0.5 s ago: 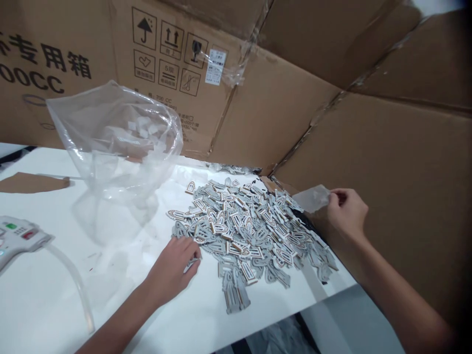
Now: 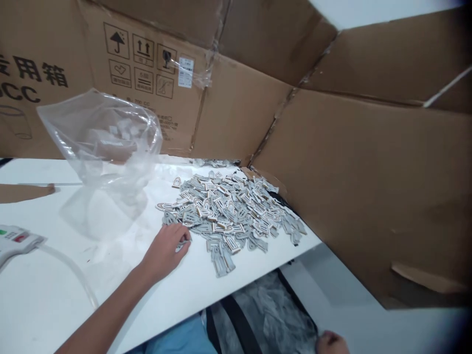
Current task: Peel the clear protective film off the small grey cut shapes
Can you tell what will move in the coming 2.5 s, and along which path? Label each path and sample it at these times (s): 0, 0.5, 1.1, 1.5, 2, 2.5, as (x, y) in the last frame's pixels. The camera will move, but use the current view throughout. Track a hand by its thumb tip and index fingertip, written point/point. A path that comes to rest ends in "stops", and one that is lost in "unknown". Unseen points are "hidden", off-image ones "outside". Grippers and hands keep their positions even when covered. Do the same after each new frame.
left hand: (187, 240)/(188, 242) (189, 241)/(188, 244) (189, 240)/(189, 242) (189, 240)/(190, 242) (142, 222)/(143, 221) (140, 240)/(140, 223)

